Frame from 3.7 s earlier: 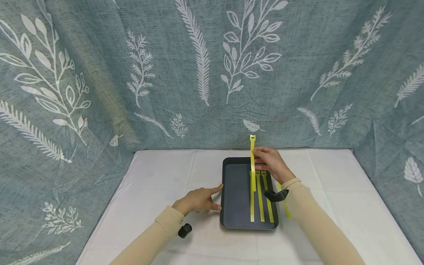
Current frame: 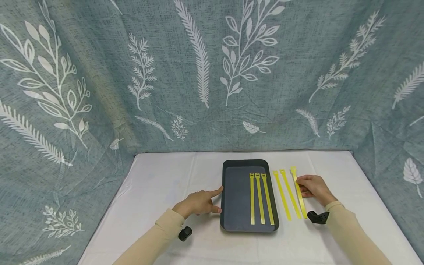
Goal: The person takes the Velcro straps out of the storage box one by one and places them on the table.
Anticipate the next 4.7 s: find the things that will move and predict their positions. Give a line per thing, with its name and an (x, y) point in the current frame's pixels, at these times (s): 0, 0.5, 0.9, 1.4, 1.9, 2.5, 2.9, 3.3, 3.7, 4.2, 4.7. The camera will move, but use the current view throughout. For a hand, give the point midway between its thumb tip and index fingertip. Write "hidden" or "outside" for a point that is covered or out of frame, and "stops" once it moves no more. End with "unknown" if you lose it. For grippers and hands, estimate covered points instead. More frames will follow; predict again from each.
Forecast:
right hand: (286, 178) (286, 180) (287, 179) (289, 178) (291, 175) (266, 153) (250, 161) (241, 179) (237, 180) (238, 188) (238, 190)

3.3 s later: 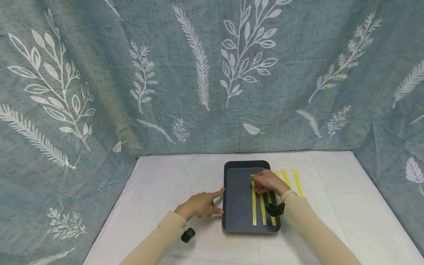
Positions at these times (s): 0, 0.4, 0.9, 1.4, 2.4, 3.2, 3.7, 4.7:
yellow Velcro strap: (254, 199) (250, 200) (250, 201) (249, 201) (245, 182) (255, 170) (267, 165) (298, 165)
right hand: (242, 180) (239, 181) (240, 189) (239, 191) (234, 171) (245, 158) (256, 152) (284, 153)

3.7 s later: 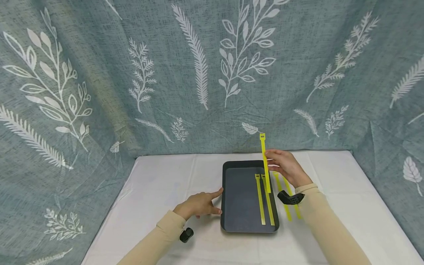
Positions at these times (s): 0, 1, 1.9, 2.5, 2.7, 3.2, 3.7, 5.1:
yellow Velcro strap: (266, 163) (294, 162) (307, 176) (306, 185) (306, 185) (305, 186) (305, 186) (300, 184)
right hand: (255, 151) (282, 152) (299, 168) (296, 179) (296, 181) (295, 182) stops

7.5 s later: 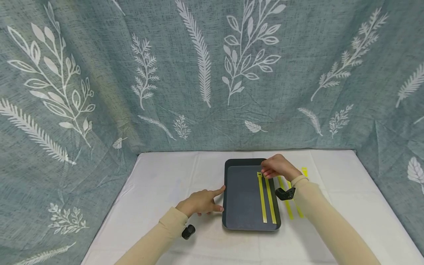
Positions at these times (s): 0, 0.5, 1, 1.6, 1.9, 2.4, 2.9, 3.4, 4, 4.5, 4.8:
yellow Velcro strap: (262, 197) (262, 197) (262, 198) (259, 200) (256, 199) (256, 199) (255, 195) (252, 186) (256, 176) (271, 162) (279, 158)
right hand: (251, 166) (248, 173) (244, 177) (244, 179) (241, 179) (242, 182) (240, 179) (236, 169) (243, 159) (257, 145) (266, 141)

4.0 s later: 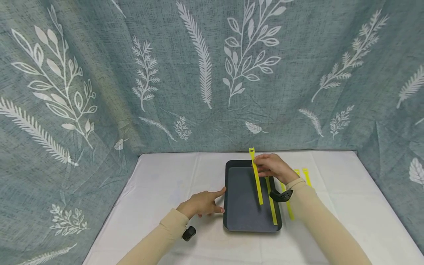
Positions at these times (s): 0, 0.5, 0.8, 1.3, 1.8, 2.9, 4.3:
yellow Velcro strap: (256, 177) (272, 163) (281, 159) (298, 159) (313, 163) (324, 185) (325, 194)
right hand: (244, 160) (258, 146) (267, 142) (284, 141) (296, 144) (306, 169) (305, 176)

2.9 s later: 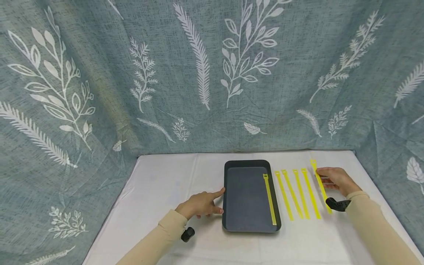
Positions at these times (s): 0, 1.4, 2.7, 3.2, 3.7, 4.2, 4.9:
yellow Velcro strap: (321, 186) (323, 196) (319, 197) stops
right hand: (304, 169) (304, 176) (281, 149) (266, 146) (251, 154) (246, 162) (243, 169)

